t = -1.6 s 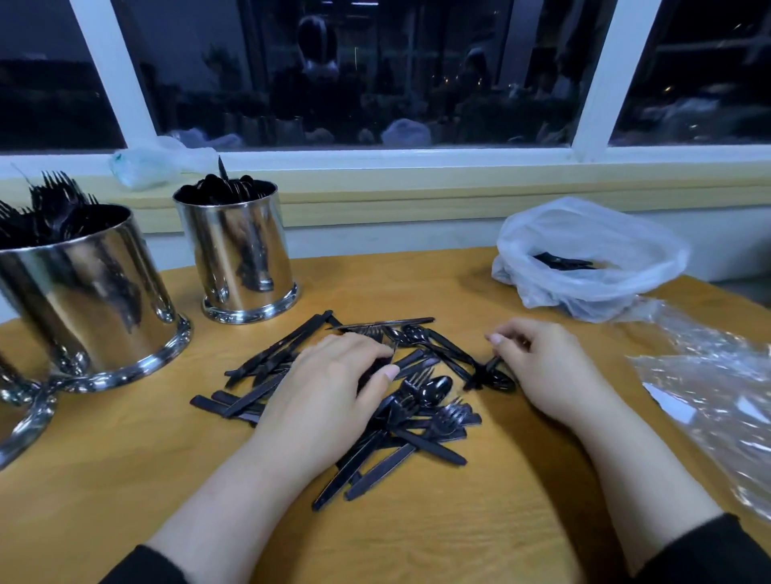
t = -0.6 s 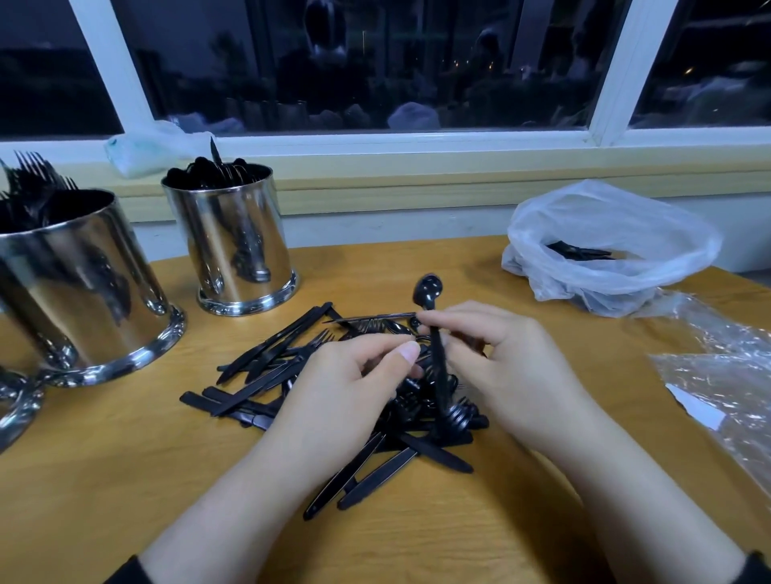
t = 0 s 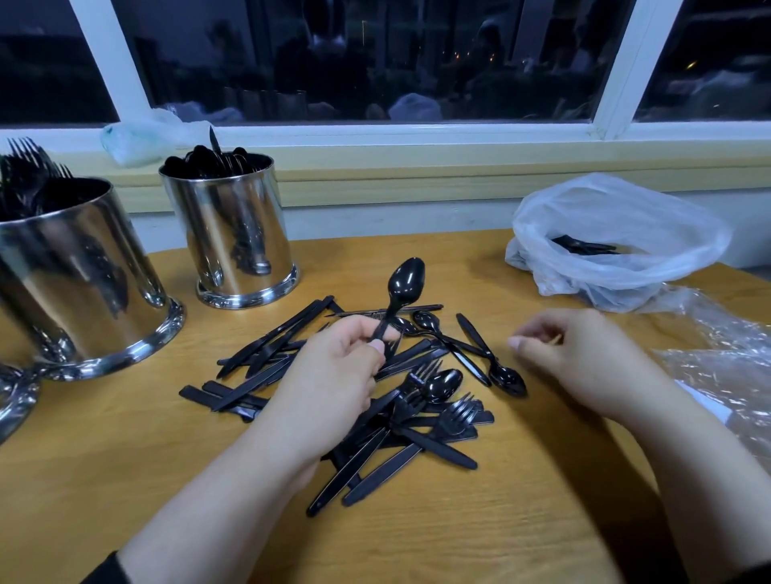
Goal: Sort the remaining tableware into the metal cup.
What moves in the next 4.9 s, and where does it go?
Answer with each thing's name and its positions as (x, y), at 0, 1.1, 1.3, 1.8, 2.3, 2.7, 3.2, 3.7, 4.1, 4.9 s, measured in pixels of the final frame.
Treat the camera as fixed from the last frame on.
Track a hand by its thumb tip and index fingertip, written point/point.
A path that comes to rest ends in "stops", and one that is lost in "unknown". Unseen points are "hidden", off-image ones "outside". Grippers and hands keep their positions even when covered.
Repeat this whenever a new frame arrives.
bunch of black plastic spoons: (395, 301) (418, 303) (427, 308) (389, 292) (385, 292) (379, 292) (391, 291) (402, 301) (363, 283) (321, 280)
black plastic spoon: (492, 367) (450, 325) (435, 334) hidden hidden hidden hidden hidden hidden hidden
black plastic spoon: (434, 391) (434, 391) (434, 391) (434, 391) (439, 389) (460, 344) (479, 314) (408, 307) (373, 294) hidden
small black plastic spoon: hidden hidden hidden hidden hidden (444, 343) (444, 343) (444, 343) (443, 339) (365, 292)
left hand: (374, 341)/(402, 335) (382, 324)/(395, 337) (386, 327)/(399, 337) (360, 317)/(379, 340) (357, 315)/(380, 330) (352, 318)/(378, 327) (360, 320)/(385, 329) (378, 323)/(409, 333) (355, 312)/(369, 339) (320, 297)/(349, 325)
right hand: (508, 340)/(514, 345) (470, 314)/(469, 326) (459, 320)/(456, 333) (445, 363)/(460, 367) (453, 356)/(458, 367) (491, 308)/(481, 303) (538, 264)/(542, 245) (459, 290)/(457, 276) (475, 349)/(472, 343) (422, 316)/(426, 327)

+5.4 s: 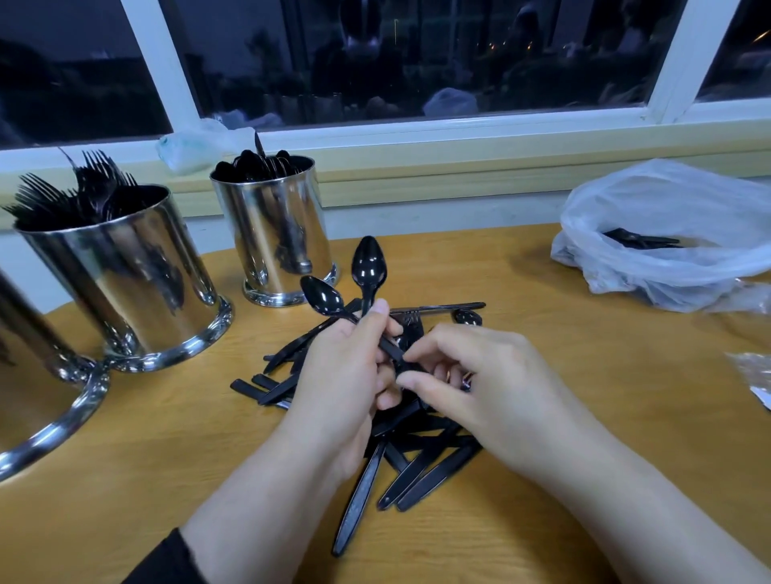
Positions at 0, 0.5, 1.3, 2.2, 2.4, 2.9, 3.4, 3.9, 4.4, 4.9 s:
bunch of black plastic spoons: (367, 283) (320, 266) (356, 279) (278, 284) (246, 285) (254, 283) (247, 281) (219, 262) (298, 298) (291, 299)
small black plastic spoon: (467, 319) (483, 339) (419, 298) hidden hidden hidden hidden hidden hidden hidden
black plastic spoon: hidden hidden hidden (354, 311) (354, 311) (354, 311) (350, 325) (341, 325) (336, 300) (326, 295)
black plastic spoon: (371, 470) (371, 470) (371, 470) (371, 470) (371, 470) (371, 470) (371, 470) (371, 470) (371, 470) (378, 449)
left hand: (383, 300)/(396, 330) (338, 278)/(349, 315) (371, 291)/(407, 317) (304, 297)/(320, 321) (279, 298)/(286, 328) (275, 301)/(285, 326) (266, 301)/(281, 325) (234, 281)/(262, 312) (325, 333)/(323, 357) (324, 327)/(307, 355)
right hand: (400, 378)/(407, 367) (502, 360)/(521, 363) (447, 329)/(449, 354) (420, 328)/(434, 366) (394, 321)/(403, 342) (358, 312)/(372, 306) (361, 324)/(369, 320) (371, 272)/(359, 272) (394, 343)/(411, 347) (386, 399)/(408, 379)

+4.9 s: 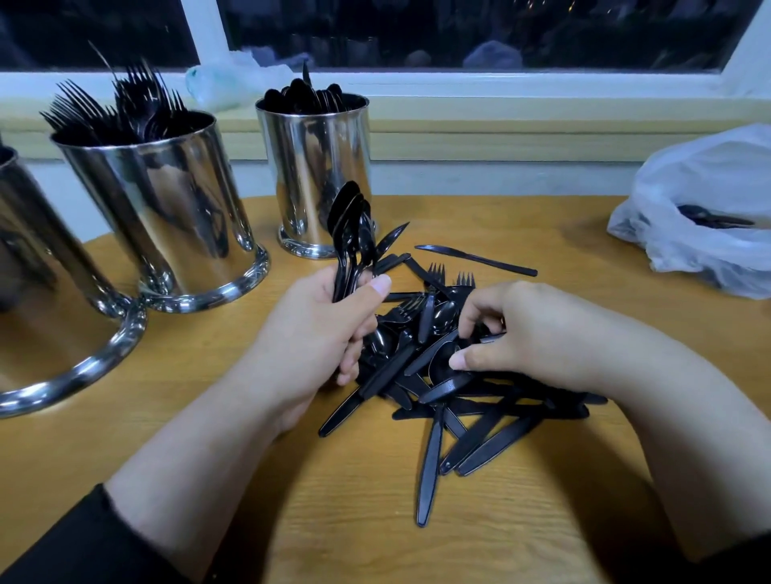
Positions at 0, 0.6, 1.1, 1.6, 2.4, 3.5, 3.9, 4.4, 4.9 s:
bunch of black plastic spoons: (353, 243) (346, 237) (347, 236) (307, 227) (312, 223) (341, 242) (340, 241) (362, 260) (385, 269)
black plastic spoon: (438, 409) (417, 322) (384, 242) hidden hidden hidden hidden hidden hidden
black plastic spoon: (381, 346) (381, 346) (381, 346) (381, 339) (399, 311) hidden hidden hidden hidden
black plastic spoon: hidden hidden hidden hidden hidden (456, 319) (473, 318) (425, 309) hidden
left hand: (385, 278)/(365, 305) (367, 266)/(377, 299) (370, 256)/(389, 288) (336, 246)/(345, 267) (340, 248)/(347, 271) (369, 267)/(376, 288) (366, 264)/(373, 287) (393, 278)/(407, 305) (422, 290)/(435, 320)
right hand: (443, 360)/(465, 341) (463, 266)/(473, 282) (443, 253)/(441, 242) (373, 331)/(364, 313) (415, 242)/(415, 250) (438, 315)/(434, 297) (471, 249)/(474, 257) (440, 231)/(439, 232) (418, 236)/(419, 215)

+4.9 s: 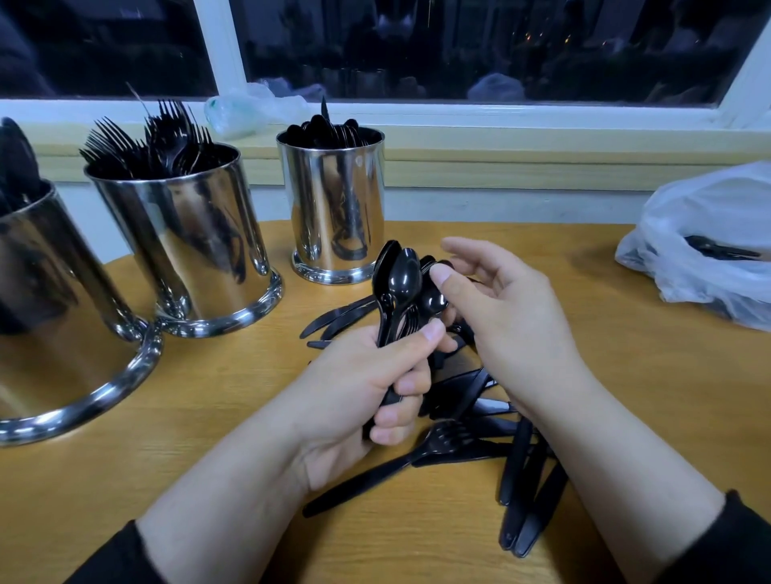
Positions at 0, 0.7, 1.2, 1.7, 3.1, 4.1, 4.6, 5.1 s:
bunch of black plastic spoons: (404, 301) (400, 305) (400, 303) (409, 301) (403, 306) (414, 307) (418, 306) (380, 280)
left hand: (442, 324)/(453, 353) (403, 283)/(439, 340) (421, 303)/(448, 348) (405, 286)/(419, 373) (400, 296)/(425, 338) (403, 300)/(397, 341) (425, 321)/(429, 330) (401, 295)/(390, 324)
right hand: (436, 270)/(436, 249) (430, 285)/(424, 282) (429, 285)/(430, 289) (422, 298)/(428, 313) (433, 284)/(427, 280) (442, 284)/(442, 284) (442, 283)/(440, 284) (510, 246)/(496, 254)

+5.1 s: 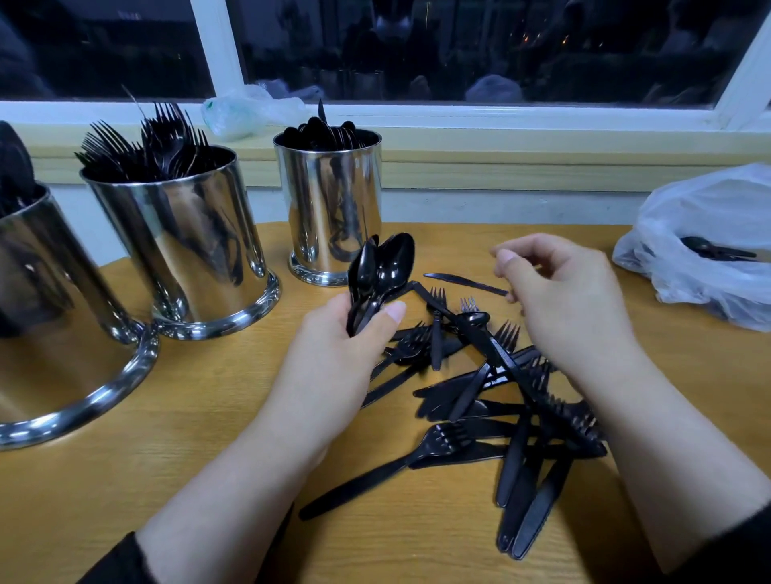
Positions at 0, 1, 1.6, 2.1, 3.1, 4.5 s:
bunch of black plastic spoons: (377, 283) (367, 281) (394, 287) (400, 297) (407, 304) (358, 89)
black plastic spoon: (482, 331) (483, 285) (431, 298) hidden hidden hidden
left hand: (398, 298)/(387, 326) (386, 298)/(373, 333) (417, 308)/(421, 331) (448, 350)/(444, 352) (425, 350)/(414, 375) (283, 162)/(304, 162)
right hand: (506, 249)/(493, 256) (523, 253)/(518, 247) (433, 278)/(436, 276) (423, 293)/(412, 244) (387, 295)/(378, 238) (344, 35)/(341, 35)

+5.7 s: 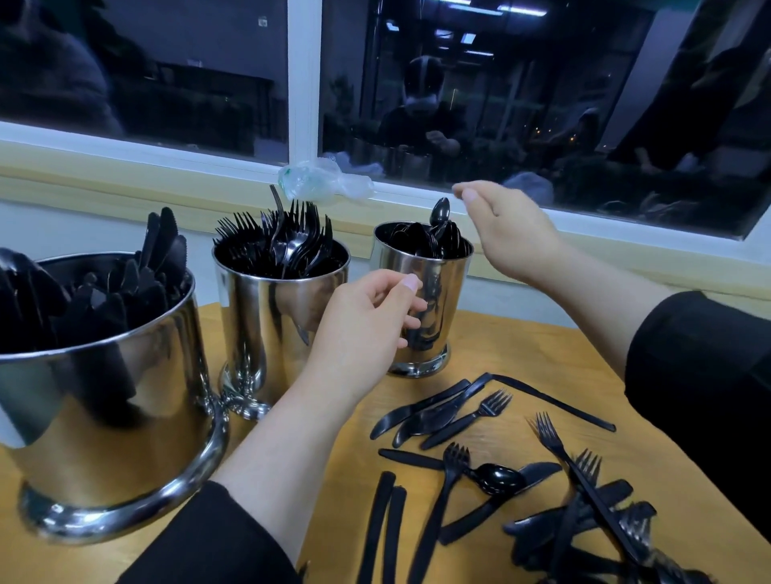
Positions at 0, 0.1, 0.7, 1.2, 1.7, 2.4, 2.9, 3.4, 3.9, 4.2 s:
black plastic spoon: (470, 472) (470, 472) (470, 472) (470, 472) (461, 465) (498, 334) (471, 201) hidden hidden hidden
black plastic fork: (441, 502) (441, 502) (441, 502) (455, 480) (449, 393) (409, 341) (401, 335) (413, 364) (493, 397) (534, 389)
black plastic fork: (572, 503) (572, 503) (572, 503) (572, 503) (572, 503) (572, 503) (572, 503) (572, 503) (572, 503) (566, 522)
left hand: (407, 275)/(426, 282) (411, 286)/(431, 295) (447, 440)/(422, 452) (448, 484)/(436, 492) (430, 399)/(429, 421) (401, 362)/(411, 396) (389, 356)/(405, 382) (394, 374)/(409, 403) (473, 411)/(490, 435) (510, 405)/(534, 430)
right hand: (470, 192)/(457, 203) (489, 195)/(470, 200) (543, 467)/(522, 464) (547, 462)/(525, 448) (486, 475)/(484, 453) (547, 306)/(538, 309) (506, 165)/(488, 157) (514, 378)/(497, 376) (578, 468)/(601, 479) (576, 478)/(602, 492)

